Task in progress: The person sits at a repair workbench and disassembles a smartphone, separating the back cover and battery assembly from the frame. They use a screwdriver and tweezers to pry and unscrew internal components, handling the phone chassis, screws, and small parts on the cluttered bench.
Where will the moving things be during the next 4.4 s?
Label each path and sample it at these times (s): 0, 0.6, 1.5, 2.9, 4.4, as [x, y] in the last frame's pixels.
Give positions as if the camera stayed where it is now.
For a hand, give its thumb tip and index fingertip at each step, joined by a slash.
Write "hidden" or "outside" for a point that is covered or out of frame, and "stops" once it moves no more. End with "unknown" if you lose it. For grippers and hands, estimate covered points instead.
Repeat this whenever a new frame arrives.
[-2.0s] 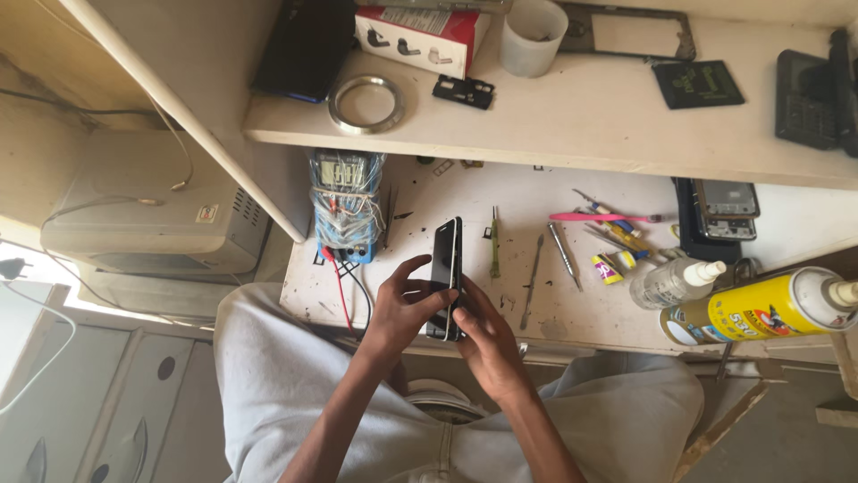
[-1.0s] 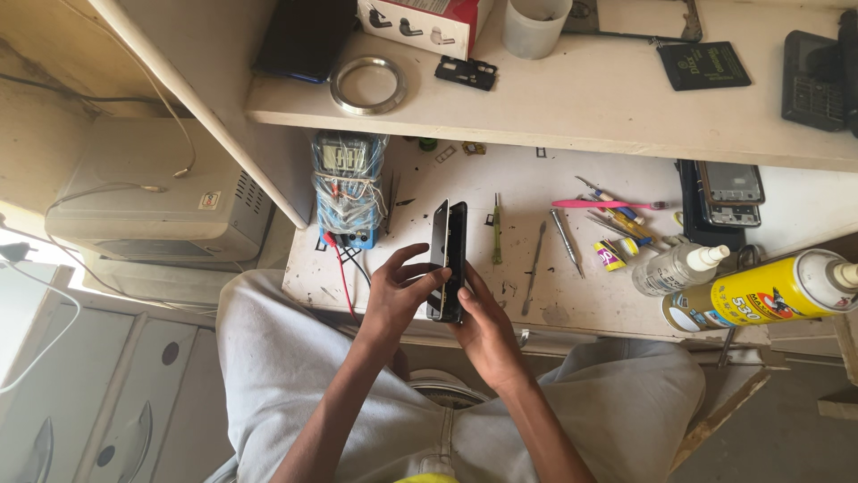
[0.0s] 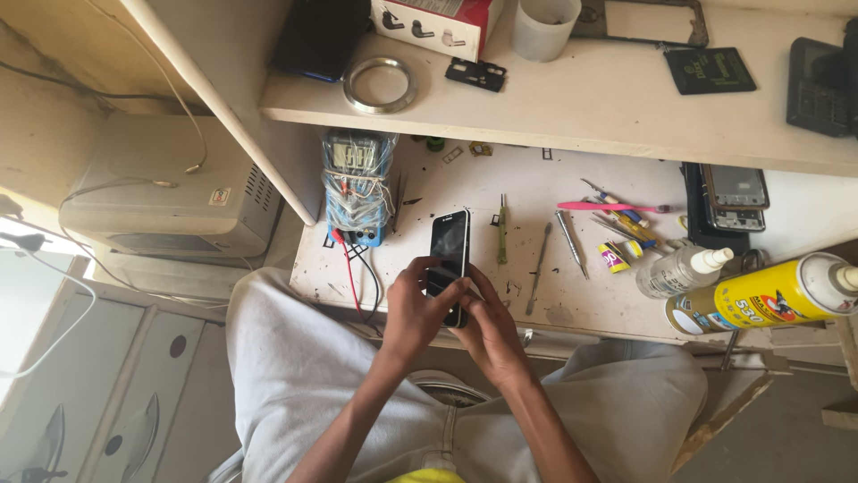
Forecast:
black smartphone chassis with battery: [453, 264] [459, 273] [455, 277] [439, 271] [445, 286]
phone screen with red backing: [448, 262] [459, 270] [460, 275] [500, 269] [497, 266]
left hand: [464, 282]/[438, 264] [426, 253]/[473, 257] [445, 262]/[452, 238] [395, 245]/[453, 249] [407, 246]/[461, 258]
right hand: [477, 301]/[469, 268] [493, 288]/[476, 267] [444, 308]/[466, 266] [534, 279]/[507, 268] [465, 307]/[467, 293]

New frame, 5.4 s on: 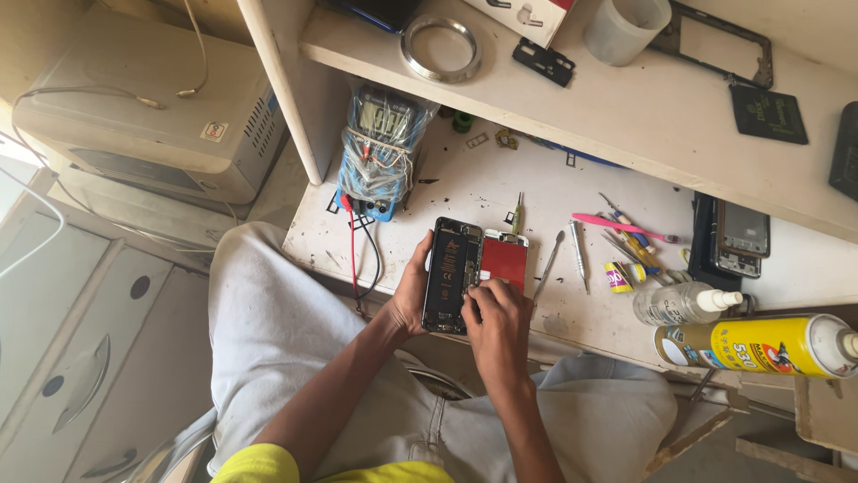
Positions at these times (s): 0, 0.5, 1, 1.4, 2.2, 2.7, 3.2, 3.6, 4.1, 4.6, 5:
phone screen with red backing: [503, 266] [506, 266] [508, 268] [509, 264] [510, 264] [508, 262] [508, 259] [509, 260] [509, 288] [507, 292] [504, 296]
left hand: [426, 231]/[473, 259] [428, 234]/[476, 259] [432, 232]/[482, 255] [433, 231]/[482, 256] [436, 231]/[482, 257] [435, 228]/[480, 256] [435, 224]/[481, 253] [434, 226]/[484, 253] [435, 228]/[490, 252] [435, 233]/[487, 260] [431, 239]/[480, 268]
right hand: [466, 300]/[470, 290] [465, 301]/[470, 295] [495, 303]/[490, 281] [479, 302]/[484, 287] [476, 302]/[477, 291] [470, 307]/[472, 296] [474, 302]/[474, 297] [486, 297]/[487, 288] [518, 220]/[518, 210] [510, 205]/[517, 202] [495, 226]/[511, 219]

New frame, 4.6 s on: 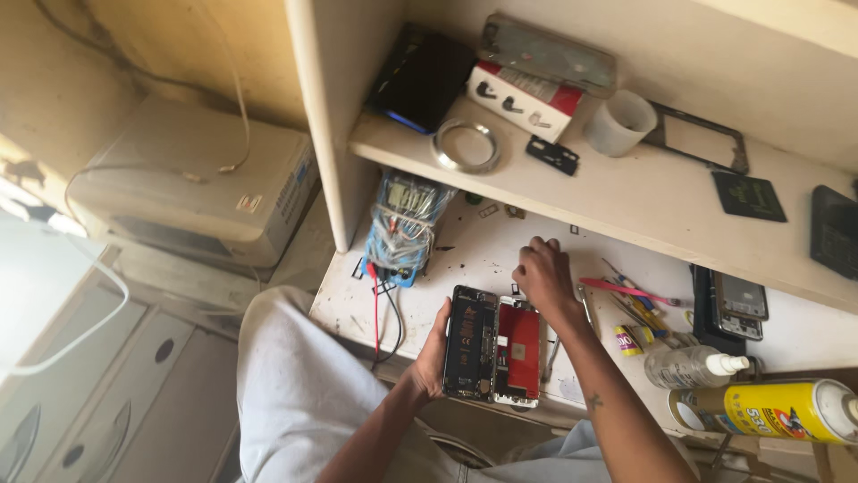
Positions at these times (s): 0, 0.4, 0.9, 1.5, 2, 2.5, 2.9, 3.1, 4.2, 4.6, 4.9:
black smartphone chassis with battery: [471, 342] [468, 346] [461, 349] [452, 346] [450, 341] [448, 342] [444, 339] [446, 338] [440, 328] [446, 328] [455, 333]
phone screen with red backing: [517, 352] [518, 353] [512, 355] [508, 353] [507, 350] [504, 348] [501, 342] [508, 340] [553, 248] [564, 249] [563, 244]
yellow-green screwdriver: [529, 280] [529, 280] [529, 280] [550, 307] [563, 300] [586, 306] [607, 312] stops
small black SIM tray: [515, 287] [514, 293] [511, 246] [516, 238] stops
left hand: [445, 293]/[496, 319] [442, 299]/[489, 327] [430, 308]/[476, 335] [422, 302]/[467, 326] [419, 299]/[463, 321] [415, 298]/[461, 315] [409, 298]/[462, 315] [413, 294]/[462, 313] [403, 286]/[469, 300] [406, 287]/[470, 296] [420, 293]/[474, 305]
right hand: [515, 266]/[522, 263] [502, 286]/[517, 279] [496, 235]/[516, 246] [518, 281]/[535, 283] [531, 301]/[560, 286] [555, 291]/[580, 281] [510, 345]/[507, 341] [514, 348]/[509, 343] [574, 235]/[561, 231] [567, 232]/[553, 227] [574, 240]/[560, 236]

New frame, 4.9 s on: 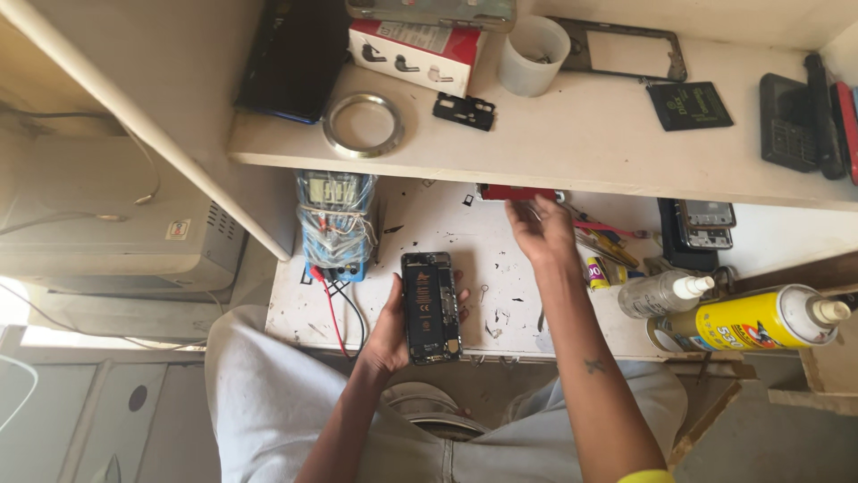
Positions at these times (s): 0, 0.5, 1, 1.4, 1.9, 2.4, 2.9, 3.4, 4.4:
black smartphone chassis with battery: [430, 307] [447, 313] [471, 316] [466, 315] [447, 300] stops
silver precision screwdriver: [572, 255] [572, 255] [572, 255] [572, 255] [572, 255] [572, 255] [572, 255] [556, 239] [485, 294]
left hand: [391, 273]/[448, 271] [415, 274]/[447, 277] [406, 268]/[418, 269] [406, 262]/[418, 261] [416, 275]/[414, 263] [422, 313]/[413, 264] [421, 316]/[415, 268] [427, 323]/[416, 263] [434, 325]/[431, 269]
right hand: [536, 182]/[523, 179] [486, 313]/[481, 310] [489, 310]/[485, 310] [485, 308]/[482, 311] [478, 307]/[481, 295] [541, 303]/[554, 309] [579, 266]/[585, 260] [565, 243]/[569, 242] [496, 305]/[513, 277]

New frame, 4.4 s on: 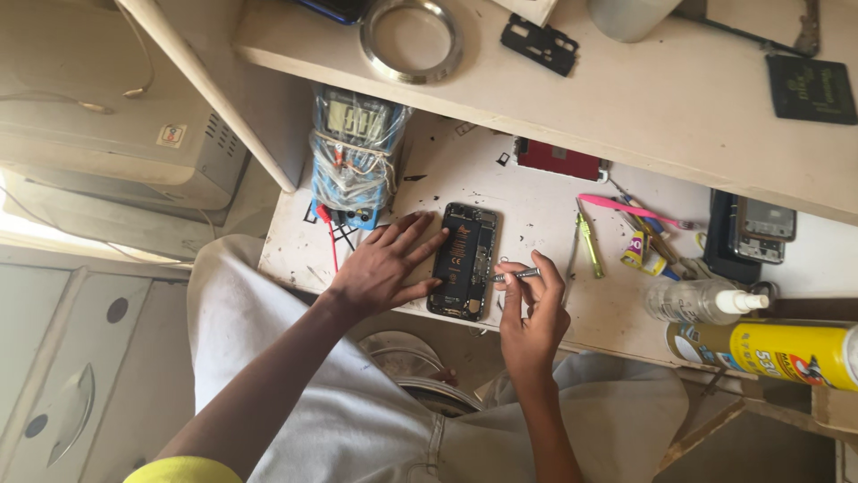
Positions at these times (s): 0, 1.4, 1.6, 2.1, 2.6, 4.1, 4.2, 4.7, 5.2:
silver precision screwdriver: [517, 275] [512, 267] [516, 263] [534, 222] [525, 213] [505, 207] [503, 207] [506, 209] [513, 210]
left hand: [438, 286]/[444, 227] [441, 292]/[452, 243] stops
right hand: [509, 279]/[533, 252] [506, 272]/[527, 250] [511, 268]/[534, 244] [538, 224]/[554, 207] [527, 214]/[536, 198] [506, 194]/[517, 192] [506, 200]/[511, 195] [513, 203]/[511, 204] [512, 212]/[518, 208]

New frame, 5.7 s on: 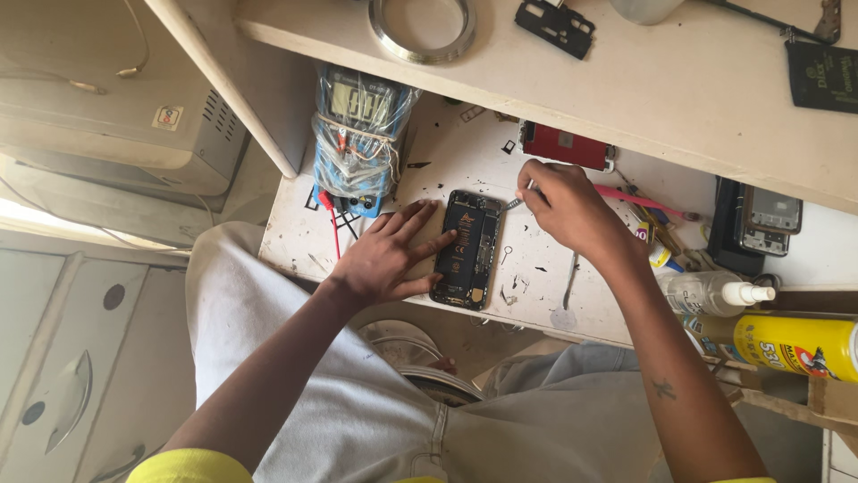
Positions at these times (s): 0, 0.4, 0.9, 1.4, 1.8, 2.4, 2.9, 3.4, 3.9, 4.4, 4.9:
silver precision screwdriver: [520, 200] [528, 197] [498, 198] [503, 201] [501, 200] [500, 195] [496, 195] [469, 193] [483, 185] [471, 185] [478, 182]
right hand: [520, 194]/[529, 188] [535, 189]/[539, 189] [501, 201]/[503, 194] [501, 203]/[506, 195] [499, 207]/[502, 198] [501, 199]/[497, 192] [497, 199]/[493, 192] [473, 190]/[474, 188] [482, 185]/[497, 186] [477, 184]/[469, 179] [479, 180]/[486, 180]

